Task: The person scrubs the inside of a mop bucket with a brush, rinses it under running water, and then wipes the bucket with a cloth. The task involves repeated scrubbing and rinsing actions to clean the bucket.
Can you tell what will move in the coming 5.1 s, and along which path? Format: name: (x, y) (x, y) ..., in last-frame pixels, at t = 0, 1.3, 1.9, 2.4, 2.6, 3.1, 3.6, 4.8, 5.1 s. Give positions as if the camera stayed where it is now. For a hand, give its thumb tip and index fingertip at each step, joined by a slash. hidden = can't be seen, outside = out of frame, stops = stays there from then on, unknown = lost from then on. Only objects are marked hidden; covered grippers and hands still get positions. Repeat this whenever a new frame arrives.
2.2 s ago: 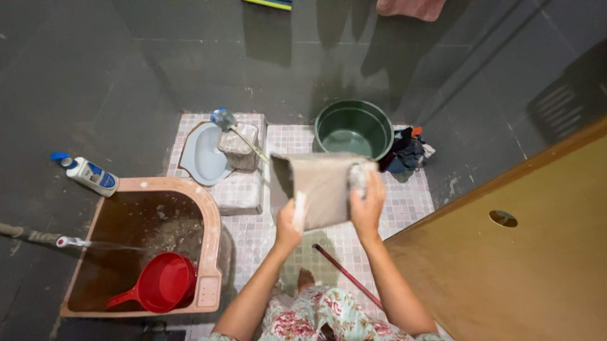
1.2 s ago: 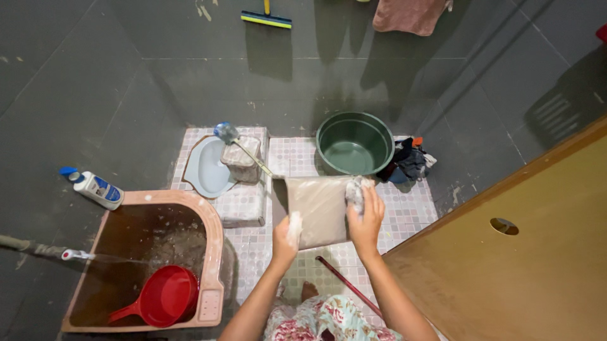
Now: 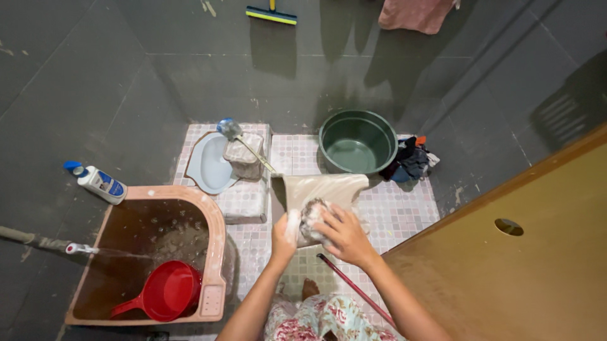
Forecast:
beige plastic bin: (318, 207) (318, 211) (317, 217) (312, 209) (317, 204) (317, 187) (328, 175) (322, 200) (323, 192)
soapy gray scrubbing pad: (316, 218) (306, 217) (332, 211) (337, 195) (303, 219) (333, 202) (347, 169) (377, 168) (378, 171)
left hand: (296, 216)/(303, 219) (292, 222)/(298, 222) (295, 225)/(299, 227) (290, 217)/(296, 219) (287, 215)/(294, 219) (285, 206)/(294, 203) (286, 196)/(298, 192) (275, 207)/(286, 204) (271, 203)/(285, 197)
right hand: (331, 234)/(325, 214) (321, 228)/(317, 209) (325, 234)/(320, 218) (334, 215)/(334, 198) (322, 238)/(315, 217) (327, 220)/(330, 204) (347, 189)/(352, 172) (373, 186)/(379, 166) (377, 188)/(382, 167)

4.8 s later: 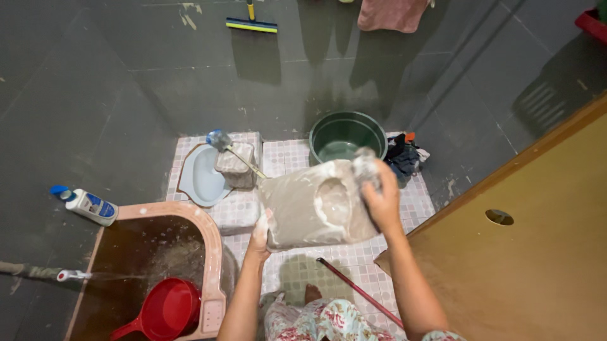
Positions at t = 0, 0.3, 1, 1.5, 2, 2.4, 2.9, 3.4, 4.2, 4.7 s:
beige plastic bin: (316, 204) (316, 196) (309, 198) (323, 176) (312, 174) (309, 189) (321, 192) (309, 182) (321, 219) (323, 222)
soapy gray scrubbing pad: (366, 169) (367, 171) (361, 190) (313, 206) (349, 180) (363, 165) (373, 171) (368, 187) (344, 190) (338, 194)
left hand: (269, 214)/(281, 210) (264, 211)/(278, 203) (267, 212)/(280, 206) (284, 204)/(299, 196) (281, 204)/(294, 197) (279, 210)/(294, 201) (273, 208)/(286, 198) (265, 197)/(279, 193) (315, 228)/(307, 235) (309, 236)/(306, 245)
right hand: (364, 186)/(368, 166) (368, 188)/(371, 167) (354, 208)/(358, 188) (324, 219)/(320, 203) (338, 208)/(340, 190) (365, 181)/(367, 160) (371, 189)/(371, 170) (371, 199)/(373, 176) (350, 196)/(343, 180) (348, 202)/(346, 187)

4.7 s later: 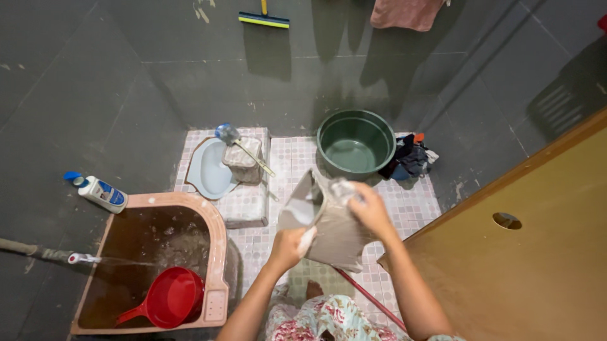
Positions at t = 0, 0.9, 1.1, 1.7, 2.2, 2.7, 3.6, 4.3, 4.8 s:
beige plastic bin: (327, 218) (322, 208) (321, 210) (319, 207) (317, 209) (314, 213) (313, 214) (309, 208) (304, 202)
soapy gray scrubbing pad: (343, 191) (342, 195) (322, 211) (348, 201) (329, 213) (333, 200) (354, 198) (337, 202) (324, 213)
left hand: (313, 232)/(309, 240) (305, 218)/(305, 228) (304, 219)/(307, 224) (299, 218)/(301, 228) (297, 216)/(301, 226) (306, 223)/(307, 232) (298, 223)/(296, 234) (295, 220)/(294, 233) (285, 217)/(288, 232)
right hand: (353, 200)/(352, 184) (335, 212)/(336, 193) (332, 226)/(331, 206) (341, 215)/(343, 198) (333, 229)/(331, 210) (336, 218)/(336, 195) (347, 218)/(352, 197) (337, 219)/(340, 199) (330, 235)/(327, 213)

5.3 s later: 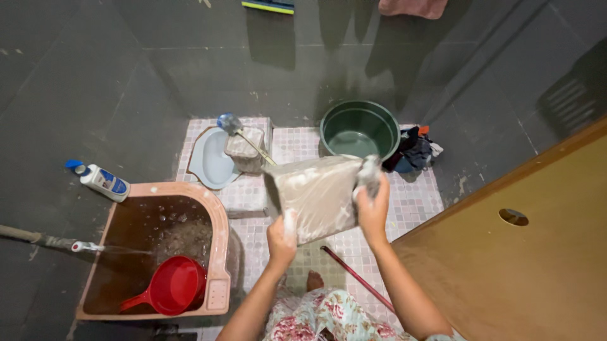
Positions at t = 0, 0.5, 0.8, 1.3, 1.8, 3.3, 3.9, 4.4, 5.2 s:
beige plastic bin: (315, 199) (312, 196) (306, 201) (317, 209) (317, 209) (323, 204) (316, 203) (330, 200) (321, 202)
soapy gray scrubbing pad: (368, 176) (362, 194) (317, 219) (351, 191) (345, 185) (334, 203) (356, 187) (330, 219) (371, 179)
left hand: (291, 214)/(295, 224) (292, 212)/(293, 223) (291, 214)/(295, 224) (310, 223)/(307, 230) (314, 236)/(303, 245) (309, 218)/(308, 226) (305, 218)/(303, 230) (309, 210)/(313, 223) (312, 217)/(310, 232)
right hand: (361, 190)/(373, 171) (361, 206)/(363, 191) (331, 245)/(324, 221) (350, 205)/(354, 184) (344, 192)/(343, 177) (344, 221)/(343, 197) (349, 209)/(351, 188) (346, 239)/(340, 218) (362, 200)/(368, 177)

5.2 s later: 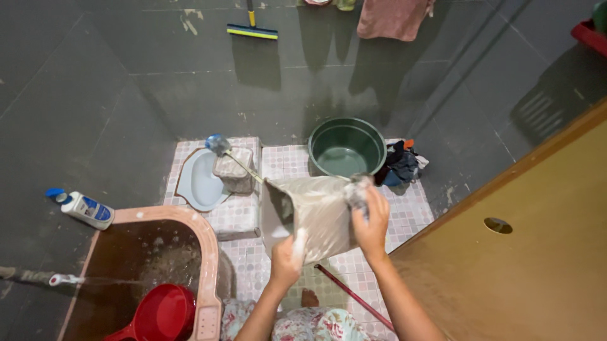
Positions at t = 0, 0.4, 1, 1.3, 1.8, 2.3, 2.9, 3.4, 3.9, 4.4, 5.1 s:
beige plastic bin: (310, 219) (311, 222) (319, 214) (316, 214) (330, 191) (326, 189) (328, 220) (324, 217) (341, 238) (341, 230) (331, 222)
soapy gray scrubbing pad: (358, 194) (324, 222) (354, 204) (363, 195) (316, 235) (362, 214) (393, 203) (387, 201) (363, 206) (363, 203) (358, 211)
left hand: (301, 235)/(300, 250) (304, 236)/(302, 246) (300, 229)/(302, 242) (298, 227)/(302, 240) (282, 211)/(296, 206) (281, 214)/(295, 209) (274, 218)/(285, 216) (279, 218)/(289, 224) (334, 251)/(320, 259) (329, 251)/(320, 258) (320, 237)/(317, 247)
right hand: (350, 215)/(355, 192) (333, 239)/(331, 215) (349, 228)/(353, 205) (353, 222)/(355, 198) (330, 253)/(324, 240) (355, 229)/(368, 210) (396, 221)/(401, 200) (390, 215)/(391, 196) (370, 216)/(363, 199) (372, 211)/(365, 195) (355, 230)/(356, 210)

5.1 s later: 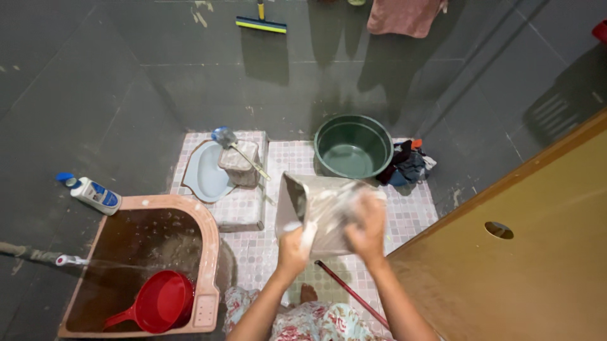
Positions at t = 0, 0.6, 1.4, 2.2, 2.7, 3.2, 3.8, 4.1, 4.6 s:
beige plastic bin: (325, 214) (321, 211) (314, 210) (309, 217) (303, 218) (306, 219) (308, 219) (308, 221) (318, 224)
soapy gray scrubbing pad: (353, 205) (328, 225) (365, 193) (310, 228) (346, 203) (314, 231) (333, 210) (339, 203) (355, 198)
left hand: (313, 229)/(310, 239) (306, 228)/(304, 235) (300, 225)/(296, 240) (295, 231)/(296, 239) (290, 231)/(286, 248) (294, 231)/(295, 241) (306, 235)/(304, 243) (317, 244)/(308, 252) (314, 240)/(304, 251)
right hand: (349, 224)/(351, 204) (336, 248)/(331, 228) (359, 210)/(367, 191) (324, 256)/(311, 238) (344, 220)/(349, 199) (328, 254)/(316, 238) (335, 232)/(334, 208) (346, 217)/(344, 194) (358, 207)/(359, 190)

